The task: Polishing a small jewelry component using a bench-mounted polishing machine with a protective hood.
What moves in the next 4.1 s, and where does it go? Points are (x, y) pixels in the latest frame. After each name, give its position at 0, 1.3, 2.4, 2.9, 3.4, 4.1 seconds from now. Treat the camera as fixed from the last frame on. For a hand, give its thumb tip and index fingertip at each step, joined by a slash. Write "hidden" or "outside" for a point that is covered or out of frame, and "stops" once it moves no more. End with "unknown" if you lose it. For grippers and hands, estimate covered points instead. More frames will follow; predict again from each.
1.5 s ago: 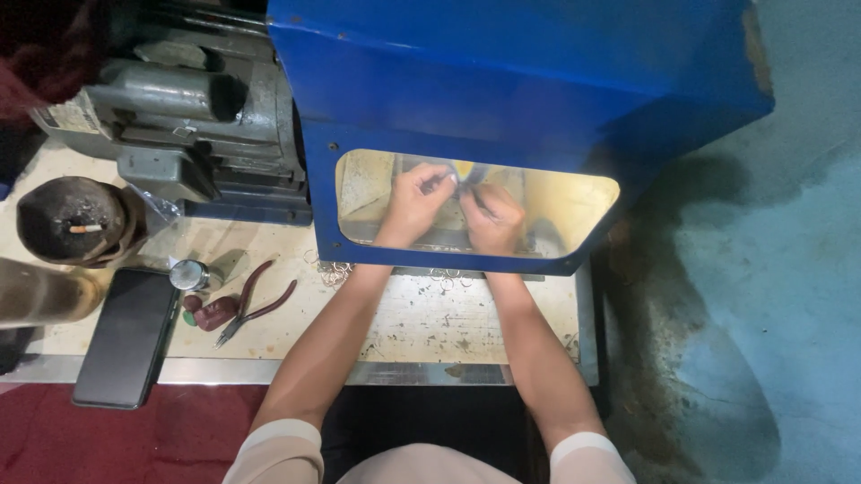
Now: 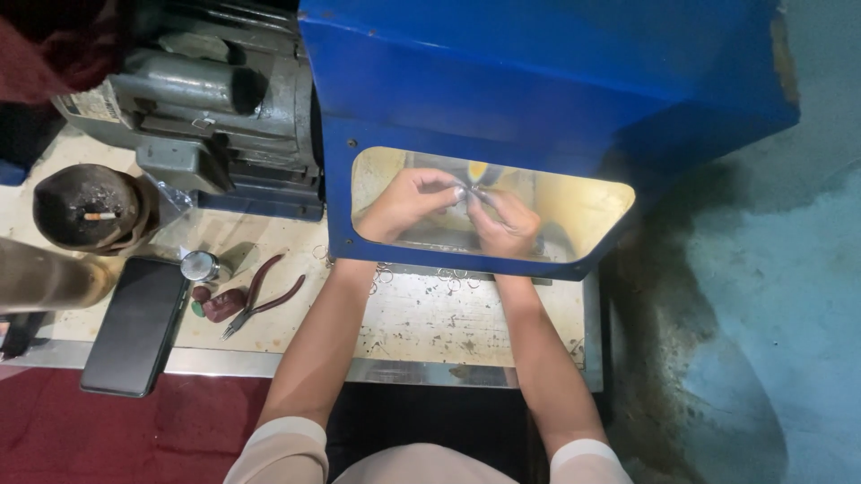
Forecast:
small silver ring: (468, 191) (467, 190) (471, 187) (426, 162) hidden hidden
left hand: (468, 191)/(469, 185) (464, 193)/(466, 181) (473, 179)/(476, 174) (424, 158)/(422, 160) (398, 141)/(406, 165) (469, 187)/(468, 173)
right hand: (466, 194)/(469, 192) (466, 192)/(467, 192) (473, 193)/(471, 193) (448, 207)/(447, 203) (440, 272)/(452, 266) (475, 186)/(479, 177)

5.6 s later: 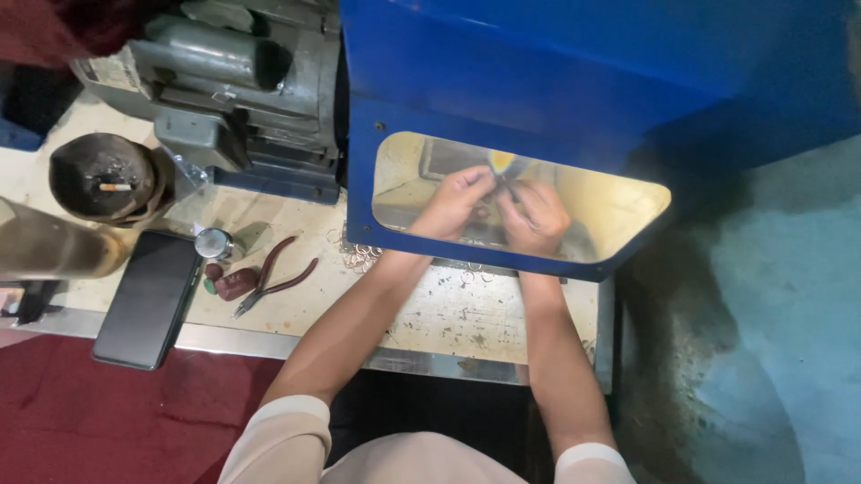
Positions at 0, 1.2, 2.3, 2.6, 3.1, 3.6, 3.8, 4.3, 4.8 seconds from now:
small silver ring: (500, 180) (491, 176) (496, 179) (494, 177) hidden hidden hidden (488, 176) (472, 213)
left hand: (498, 179)/(507, 174) (491, 171)/(497, 164) (491, 175)/(498, 173) (490, 171)/(496, 168) (436, 136)/(432, 145) (442, 144)/(424, 139) (446, 150)/(432, 139) (452, 150)/(446, 141) (464, 151)/(455, 143)
right hand: (501, 183)/(501, 189) (491, 184)/(492, 185) (498, 183)/(498, 190) (499, 179)/(497, 183) (478, 173)/(489, 169) (445, 140)/(474, 123) (474, 145)/(520, 139) (489, 183)/(527, 150) (468, 228)/(468, 200)

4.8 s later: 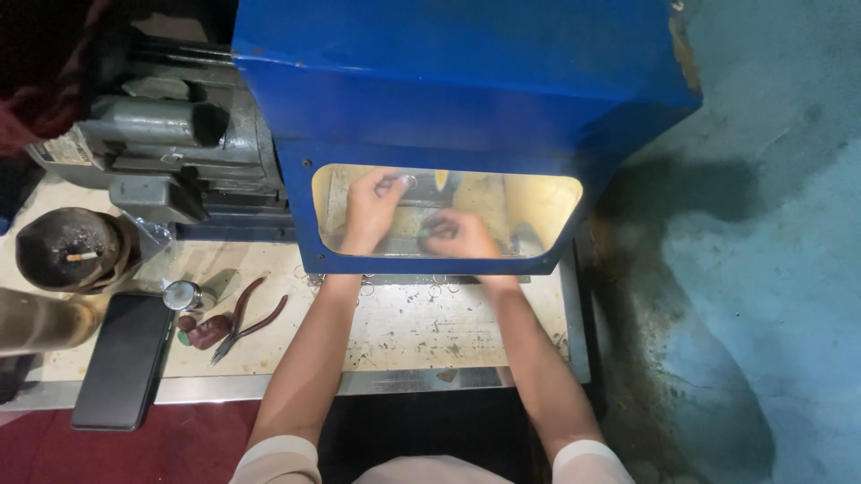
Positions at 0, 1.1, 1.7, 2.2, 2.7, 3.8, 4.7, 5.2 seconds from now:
small silver ring: (426, 233) (439, 193) (440, 196) (435, 194) (440, 197) stops
left hand: (410, 177)/(402, 171) (435, 190)/(437, 183) (437, 194)/(444, 194) (433, 190)/(438, 188) (438, 192)/(445, 189) (436, 193)/(434, 182) (439, 192)/(442, 189) (434, 199)/(443, 199)
right hand: (424, 247)/(421, 221) (446, 199)/(444, 201) (441, 196)/(439, 208) (435, 196)/(441, 208) (439, 205)/(440, 203) (432, 202)/(441, 203) (439, 199)/(436, 199) (431, 208)/(434, 202)

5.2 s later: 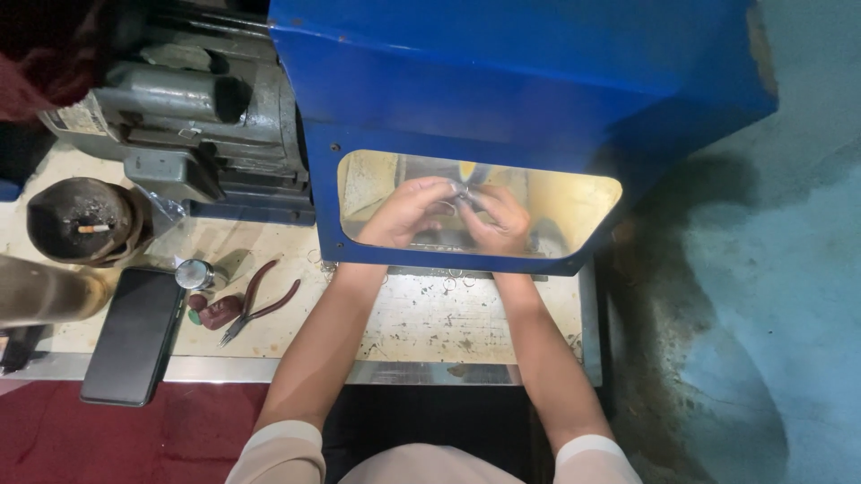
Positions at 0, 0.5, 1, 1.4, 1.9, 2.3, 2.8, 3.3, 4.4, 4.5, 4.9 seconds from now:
small silver ring: (460, 191) (456, 186) (455, 184) (454, 181) (455, 177) (451, 177) (460, 194) (461, 187) (457, 182) (457, 181) (423, 159)
left hand: (458, 188)/(467, 189) (453, 186)/(454, 176) (453, 183)/(452, 174) (455, 178)/(454, 171) (458, 174)/(456, 166) (456, 173)/(453, 164) (461, 191)/(457, 176) (462, 183)/(457, 173) (457, 181)/(457, 173) (458, 182)/(458, 174) (422, 157)/(425, 149)
right hand: (455, 197)/(460, 192) (456, 190)/(459, 192) (453, 186)/(458, 191) (451, 184)/(455, 190) (452, 181)/(453, 193) (450, 180)/(452, 190) (455, 203)/(463, 199) (462, 190)/(466, 195) (454, 184)/(455, 198) (456, 185)/(455, 200) (436, 217)/(434, 222)

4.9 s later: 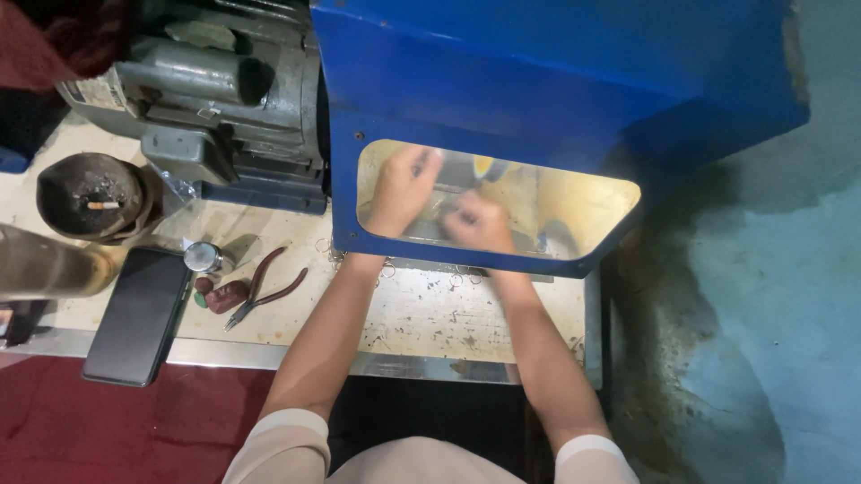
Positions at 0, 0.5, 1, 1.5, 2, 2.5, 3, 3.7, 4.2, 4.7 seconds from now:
left hand: (437, 152)/(439, 145) (422, 149)/(423, 140) (425, 149)/(423, 141) (433, 151)/(431, 140) (467, 199)/(467, 176) (467, 183)/(471, 171) (473, 178)/(475, 173) (472, 180)/(478, 185) (477, 184)/(472, 173) (476, 181)/(475, 180)
right hand: (447, 213)/(444, 218) (477, 254)/(482, 234) (435, 282)/(452, 280) (458, 269)/(469, 250) (473, 186)/(475, 188) (468, 191)/(467, 186) (481, 185)/(477, 191) stops

